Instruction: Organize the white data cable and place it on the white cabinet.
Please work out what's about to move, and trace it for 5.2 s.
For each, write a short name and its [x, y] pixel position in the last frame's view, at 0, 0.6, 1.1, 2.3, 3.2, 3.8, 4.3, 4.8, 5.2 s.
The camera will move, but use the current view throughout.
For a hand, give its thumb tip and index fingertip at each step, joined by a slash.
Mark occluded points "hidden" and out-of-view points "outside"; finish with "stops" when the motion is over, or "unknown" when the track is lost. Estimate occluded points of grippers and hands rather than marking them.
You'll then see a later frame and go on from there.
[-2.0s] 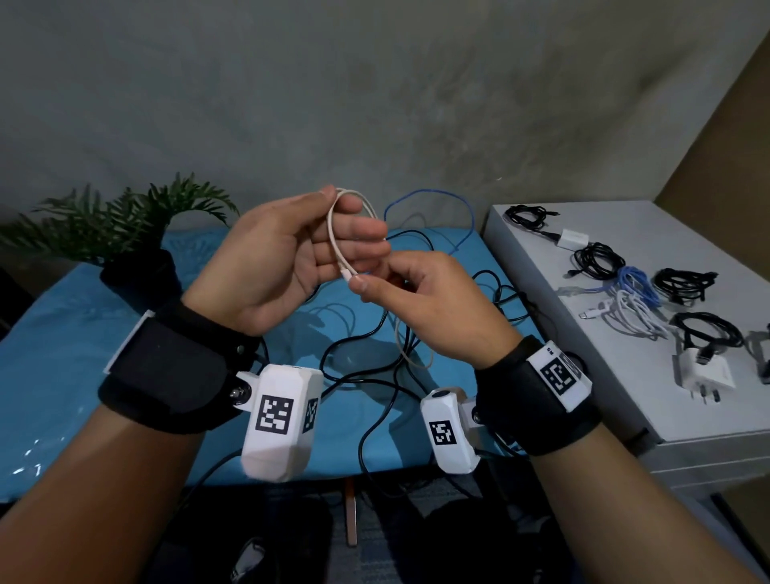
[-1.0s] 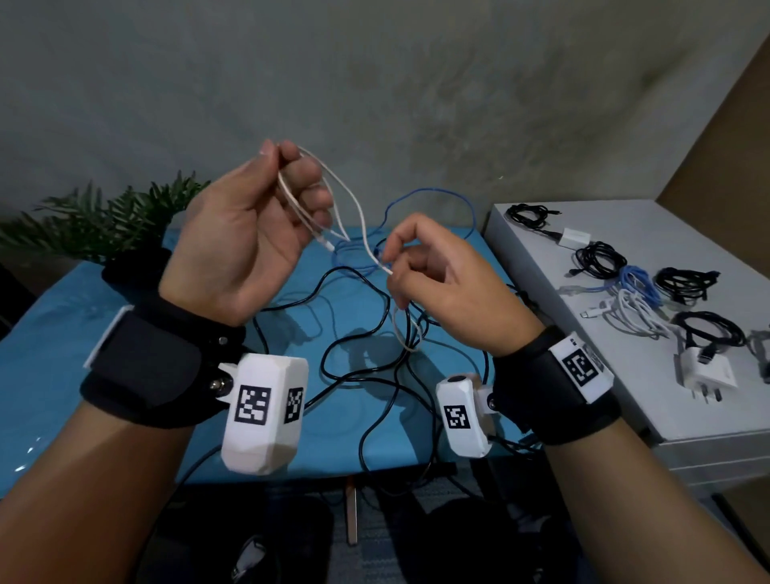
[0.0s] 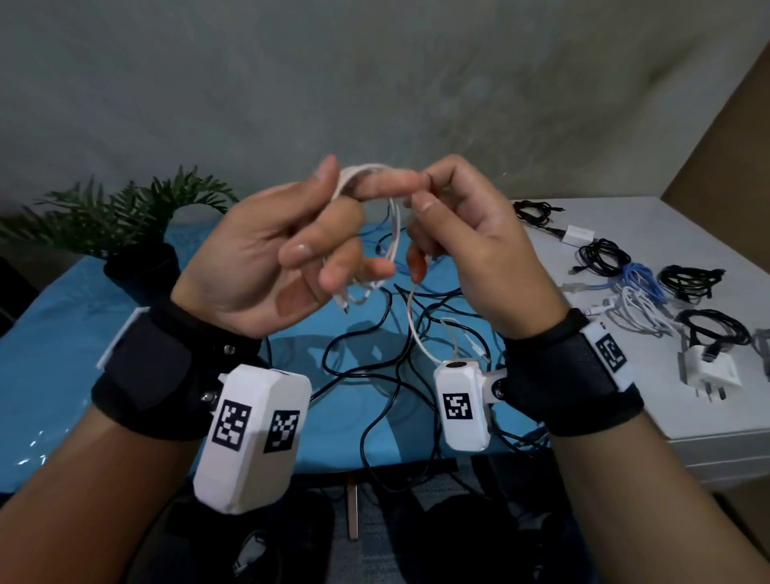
white data cable: [379, 229] [331, 167] [371, 222] [355, 264] [370, 269] [375, 263] [385, 250] [393, 246] [369, 275]
left hand: [351, 172]/[422, 193] [343, 177]/[362, 166] [346, 189]/[362, 215] [369, 228]/[356, 267] [361, 226]/[370, 243] [371, 231]/[367, 253] [352, 210]/[352, 225] [379, 235]/[377, 228] [381, 252]/[360, 266]
right hand: [415, 201]/[413, 212] [358, 277]/[335, 279] [398, 207]/[394, 216] [371, 227]/[365, 206] [383, 227]/[360, 228] [392, 214]/[379, 231] [405, 214]/[389, 205] [415, 208]/[392, 205] [382, 232]/[367, 232]

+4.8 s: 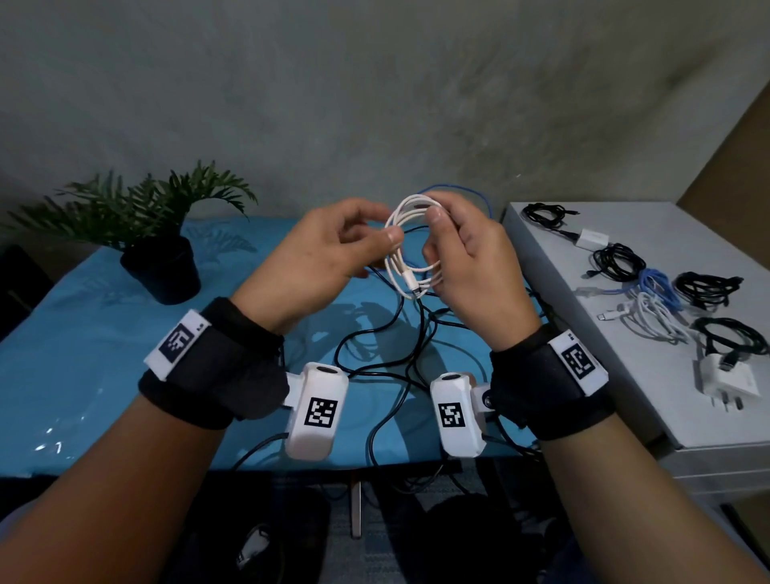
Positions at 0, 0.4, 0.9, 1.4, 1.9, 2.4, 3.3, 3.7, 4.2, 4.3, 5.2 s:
white data cable: [411, 246] [386, 274] [377, 280] [392, 277] [379, 269] [382, 253] [381, 252] [376, 258] [405, 243] [408, 246] [610, 211]
left hand: [398, 233]/[396, 227] [398, 251]/[377, 264] [362, 254]/[371, 236] [386, 216]/[383, 248] [379, 206]/[381, 248] [369, 192]/[379, 237] [390, 212]/[389, 194] [360, 205]/[350, 224] [367, 215]/[377, 232] [366, 221]/[380, 236] [383, 325]/[372, 342]
right hand: [436, 207]/[412, 205] [401, 231]/[386, 230] [387, 239]/[371, 237] [409, 224]/[384, 236] [418, 216]/[427, 251] [410, 221]/[398, 224] [404, 221]/[383, 222] [393, 235]/[377, 217] [433, 221]/[419, 221] [434, 227]/[421, 227] [635, 221]/[628, 215]

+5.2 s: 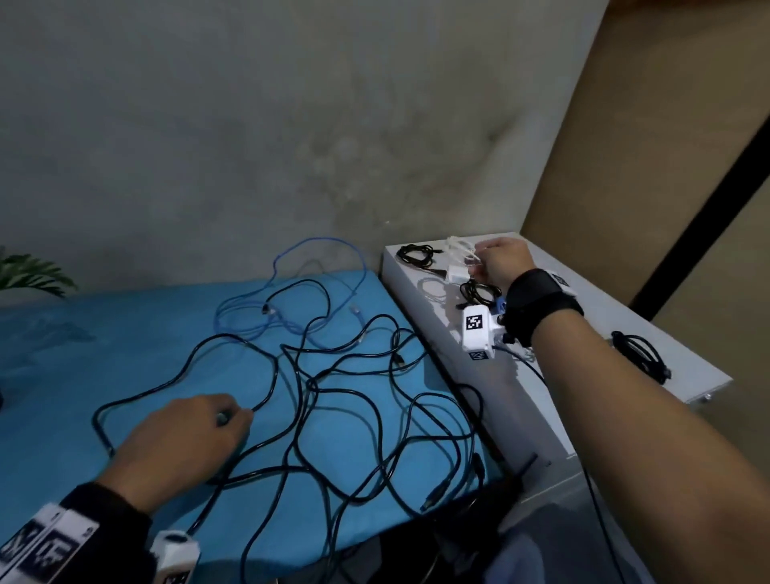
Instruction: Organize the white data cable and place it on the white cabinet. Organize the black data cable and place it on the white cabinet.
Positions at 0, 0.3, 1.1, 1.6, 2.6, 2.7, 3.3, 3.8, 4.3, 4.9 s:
white data cable: [460, 252] [440, 283] [441, 291] [441, 298] stops
black data cable: [379, 361] [379, 361] [379, 361] [379, 361] [342, 369] [347, 365] [338, 371] [346, 372] [347, 353] [313, 335]
thick black cable: [271, 415] [271, 415] [271, 415] [235, 434] [181, 405] [177, 401] outside stops
left hand: [251, 408]/[241, 430] [255, 403]/[245, 424] [250, 398]/[240, 417] [226, 437]/[233, 435] [122, 351]/[106, 371] [111, 349]/[98, 367] [156, 335]/[157, 340] [258, 358]/[261, 370] [303, 359]/[307, 350] [268, 323]/[277, 328]
right hand: [481, 257]/[475, 254] [461, 281]/[456, 285] [383, 261]/[385, 267] [232, 519]/[243, 484] [394, 325]/[392, 328] [409, 340]/[405, 338] [383, 375]/[392, 359] [392, 359]/[402, 359] [352, 331]/[370, 336] [342, 325]/[343, 323]

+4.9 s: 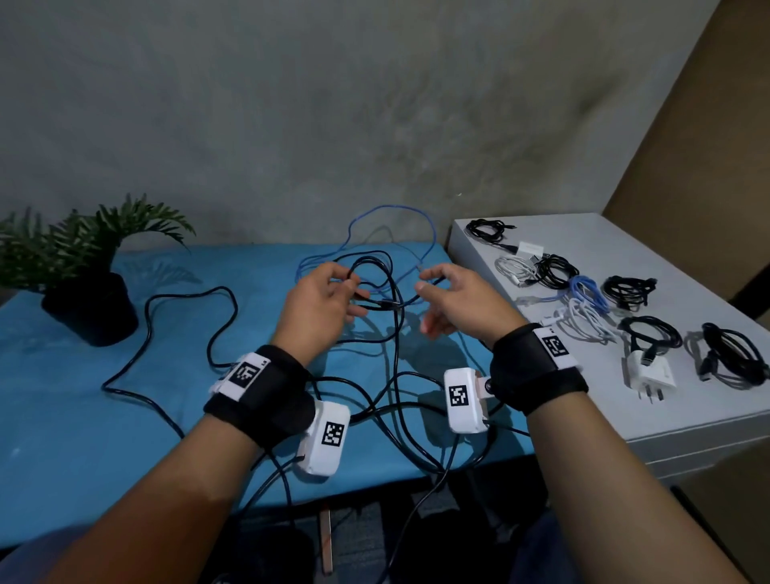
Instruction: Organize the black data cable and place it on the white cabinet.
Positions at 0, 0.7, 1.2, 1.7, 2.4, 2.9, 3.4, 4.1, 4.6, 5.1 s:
black data cable: [385, 295] [398, 289] [435, 231] [376, 213] [343, 283] [378, 304] [266, 221] [323, 254] [309, 268] [286, 147]
left hand: [351, 276]/[358, 282] [369, 284]/[363, 271] [402, 342]/[396, 323] [320, 197]/[336, 224] [192, 142]/[260, 180] [367, 258]/[370, 261] [100, 104]/[114, 112] [293, 201]/[293, 190] [276, 193]/[286, 206] [113, 139]/[135, 143]
right hand: [417, 284]/[417, 283] [430, 266]/[427, 279] [457, 214]/[452, 210] [406, 243]/[409, 252] [432, 218]/[424, 228] [366, 253]/[367, 227] [418, 295]/[426, 301] [313, 307]/[337, 325] [343, 294]/[362, 318] [375, 286]/[391, 302]

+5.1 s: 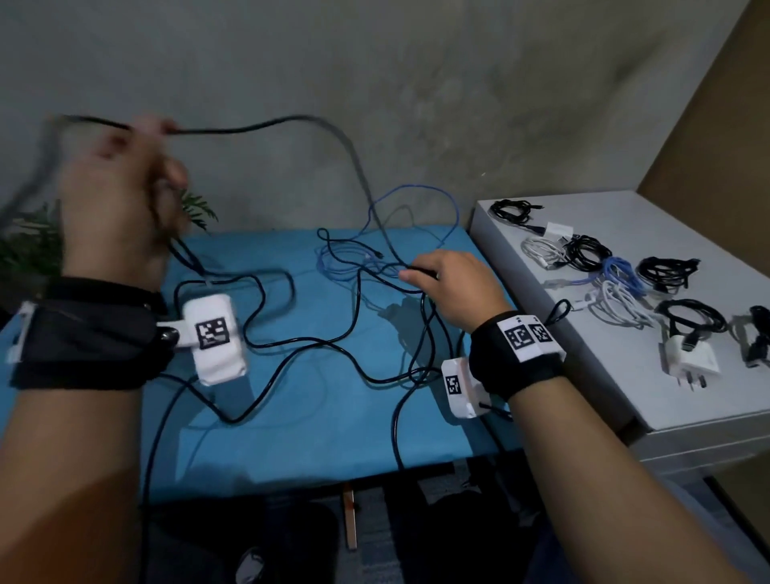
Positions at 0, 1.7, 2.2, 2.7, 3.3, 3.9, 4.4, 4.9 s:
black data cable: [307, 126] [369, 286] [298, 227] [244, 198] [326, 247] [391, 289] [357, 291] [383, 186]
left hand: [136, 122]/[157, 126] [378, 218]/[388, 231] [238, 170]/[239, 164] [119, 138]/[126, 129] [295, 203]/[317, 209] [311, 186]/[329, 216] [274, 146]/[322, 200] [356, 179]/[376, 212]
right hand: [399, 269]/[415, 286] [396, 248]/[417, 275] [406, 274]/[423, 277] [485, 271]/[500, 289] [356, 217]/[344, 212] [470, 251]/[461, 271] [337, 256]/[346, 302] [433, 193]/[423, 217]

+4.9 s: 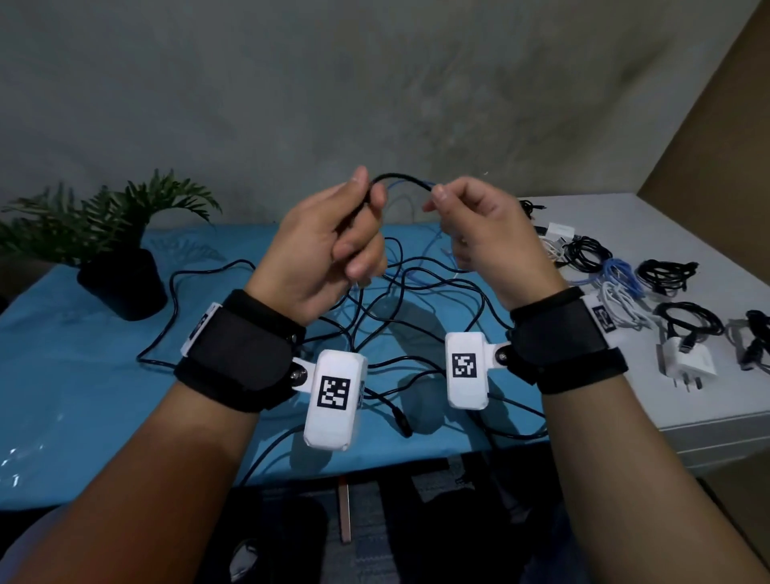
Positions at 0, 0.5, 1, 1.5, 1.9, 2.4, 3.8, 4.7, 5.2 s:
black data cable: [391, 181] [323, 199] [371, 273] [379, 255] [372, 219] [319, 203] [348, 218] [358, 265] [342, 214]
left hand: [364, 173]/[383, 206] [256, 143]/[282, 127] [378, 222]/[385, 261] [378, 208]/[404, 229] [358, 180]/[384, 179] [293, 158]/[312, 138] [322, 162]/[367, 154] [384, 227]/[379, 277] [322, 158]/[375, 153]
right hand: [439, 188]/[430, 213] [378, 257]/[364, 240] [377, 227]/[407, 250] [401, 196]/[401, 222] [404, 210]/[381, 216] [370, 255]/[351, 252] [406, 216]/[385, 233] [385, 236]/[398, 223] [398, 213]/[384, 226]

